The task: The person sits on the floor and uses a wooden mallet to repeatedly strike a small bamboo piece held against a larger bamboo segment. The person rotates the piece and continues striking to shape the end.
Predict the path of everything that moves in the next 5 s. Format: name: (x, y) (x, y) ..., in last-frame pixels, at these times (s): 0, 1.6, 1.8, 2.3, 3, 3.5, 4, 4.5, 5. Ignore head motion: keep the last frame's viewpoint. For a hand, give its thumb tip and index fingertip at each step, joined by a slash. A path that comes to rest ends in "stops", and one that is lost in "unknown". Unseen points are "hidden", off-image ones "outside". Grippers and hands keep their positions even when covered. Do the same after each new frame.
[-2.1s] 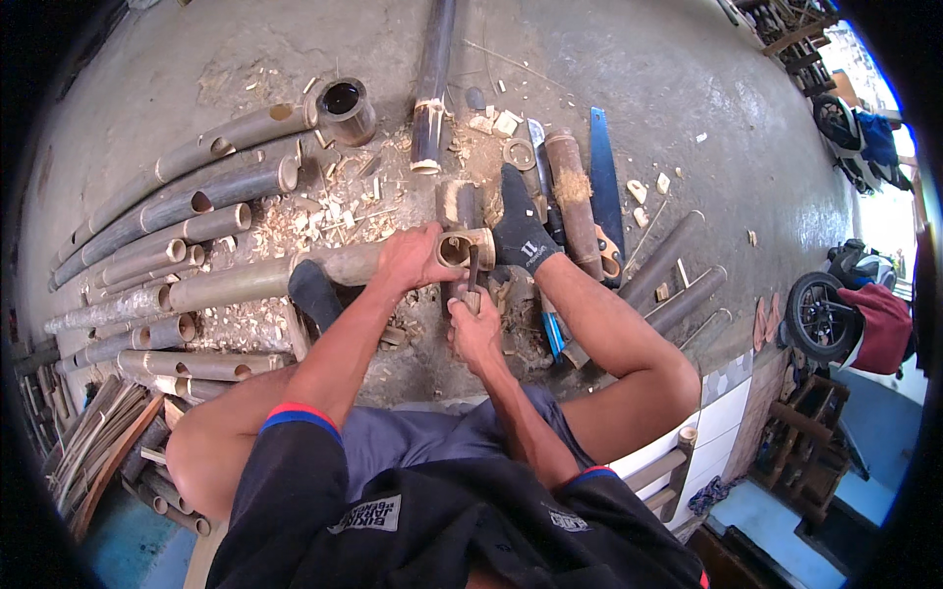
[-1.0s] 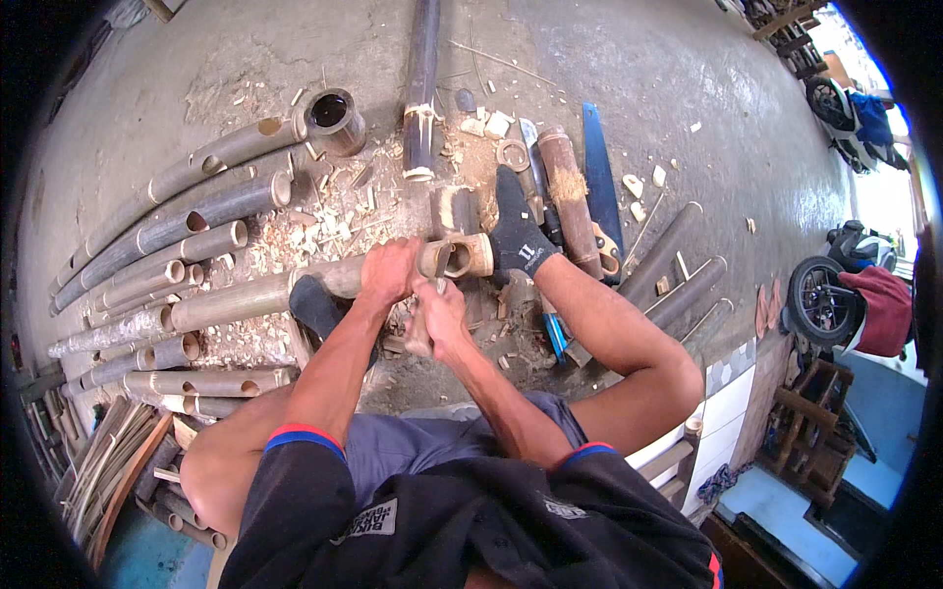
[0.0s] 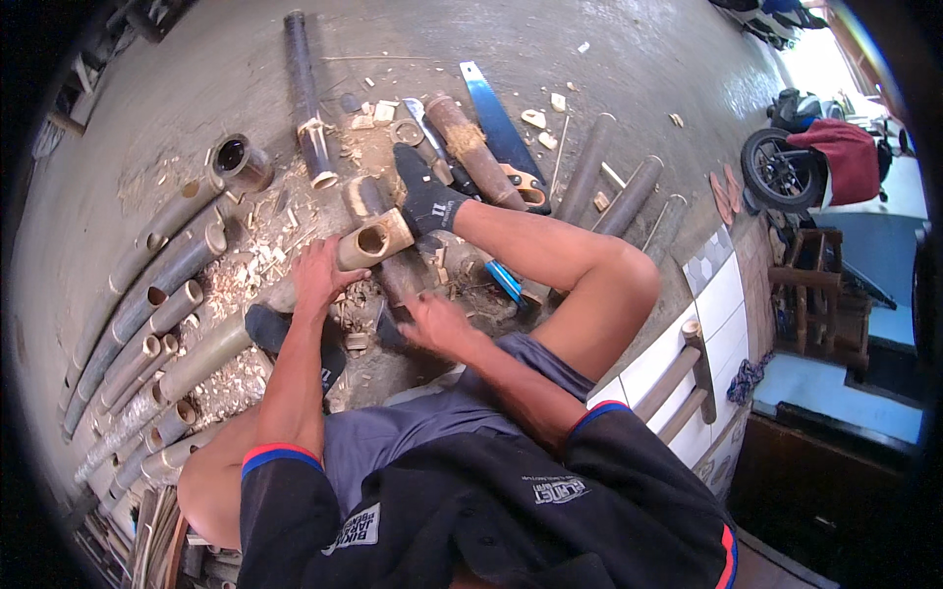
long pale bamboo pole with an oval hole: (228, 337) (213, 349) stops
carving knife with a long pale wooden handle: hidden hidden hidden hidden (234, 548) (234, 548) (158, 346) (288, 125) (324, 190)
left hand: (367, 277)/(339, 236) (340, 305)/(308, 257) (326, 313)/(302, 276) (316, 310)/(291, 290) (175, 472)/(161, 458) (320, 351)/(297, 355) (175, 346)/(145, 340) (286, 120)/(330, 156) (299, 191)/(342, 194)
right hand: (406, 327)/(413, 299) (529, 289)/(538, 276) (493, 239)/(520, 213) (475, 253)/(490, 231) (577, 242)/(588, 230) (698, 193)/(694, 179) (429, 231)/(427, 203) (301, 113)/(310, 105) (288, 185)/(295, 187)

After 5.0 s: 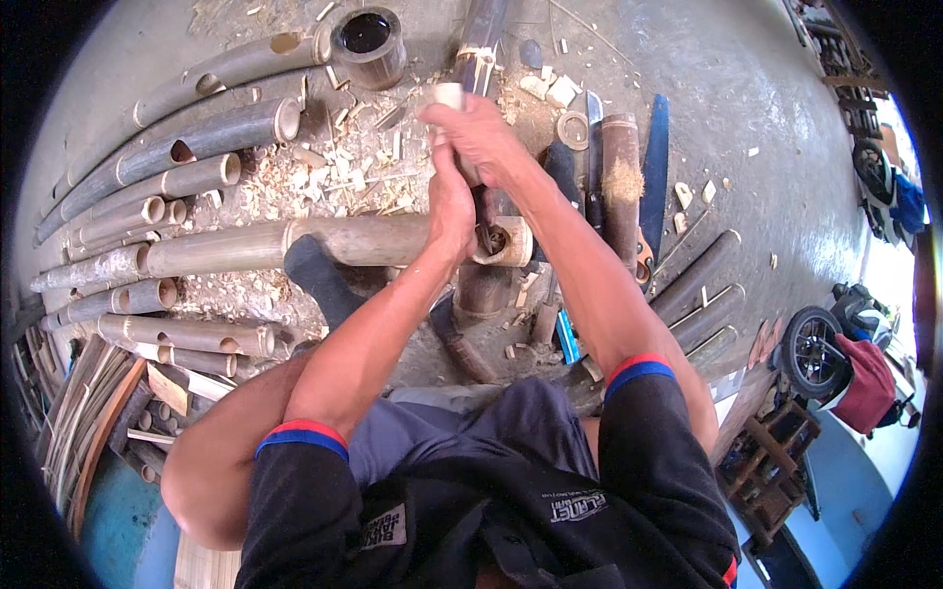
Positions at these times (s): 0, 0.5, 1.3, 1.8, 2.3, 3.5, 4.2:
carving knife with a long pale wooden handle: (464, 155) (540, 166) (580, 209) (474, 161) (494, 161) (573, 230) (397, 249)
left hand: (432, 137)/(479, 167) (528, 151)/(536, 207) (569, 202)/(539, 242) (472, 162)/(475, 191) (491, 161)/(484, 196) (563, 217)/(517, 249) (437, 244)/(430, 233)
right hand: (421, 119)/(425, 123) (533, 122)/(534, 131) (588, 177)/(581, 184) (451, 123)/(459, 126) (480, 112)/(479, 123) (587, 193)/(580, 203) (361, 233)/(363, 208)

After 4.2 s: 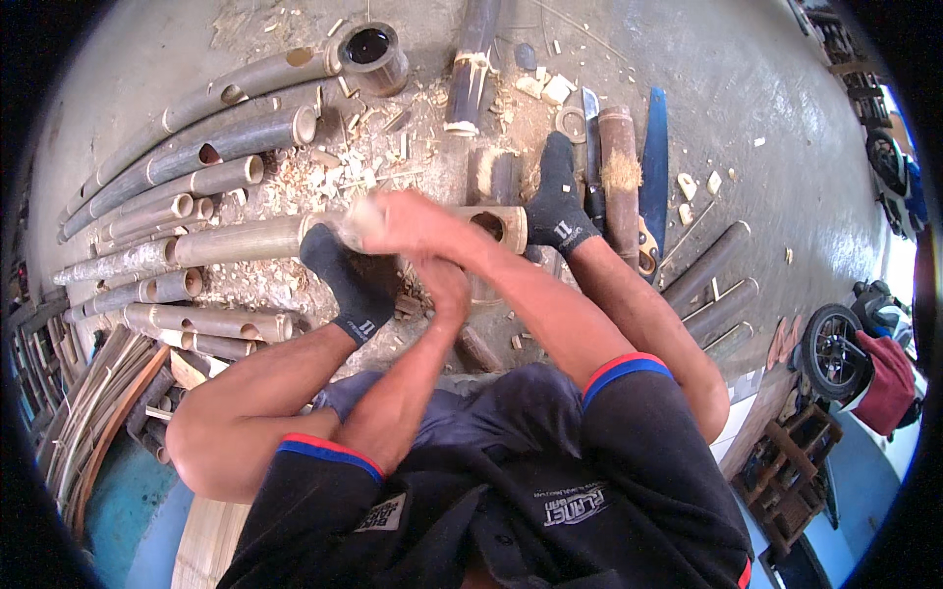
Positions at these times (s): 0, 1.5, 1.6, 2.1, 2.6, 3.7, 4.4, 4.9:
carving knife with a long pale wooden handle: (405, 240) (418, 206) (411, 233) (565, 192) (483, 157) (456, 315) (532, 300) (493, 310)
left hand: (438, 232)/(435, 225) (426, 213)/(442, 203) (413, 223)/(434, 205) (553, 192)/(523, 238) (480, 173)/(480, 188) (470, 257)/(464, 204) (513, 247)/(469, 209) (493, 252)/(468, 201)
right hand: (368, 221)/(371, 201) (377, 195)/(389, 192) (365, 223)/(373, 214) (578, 158)/(575, 168) (459, 116)/(461, 123) (450, 290)/(464, 280) (510, 288)/(515, 279) (484, 279)/(485, 281)

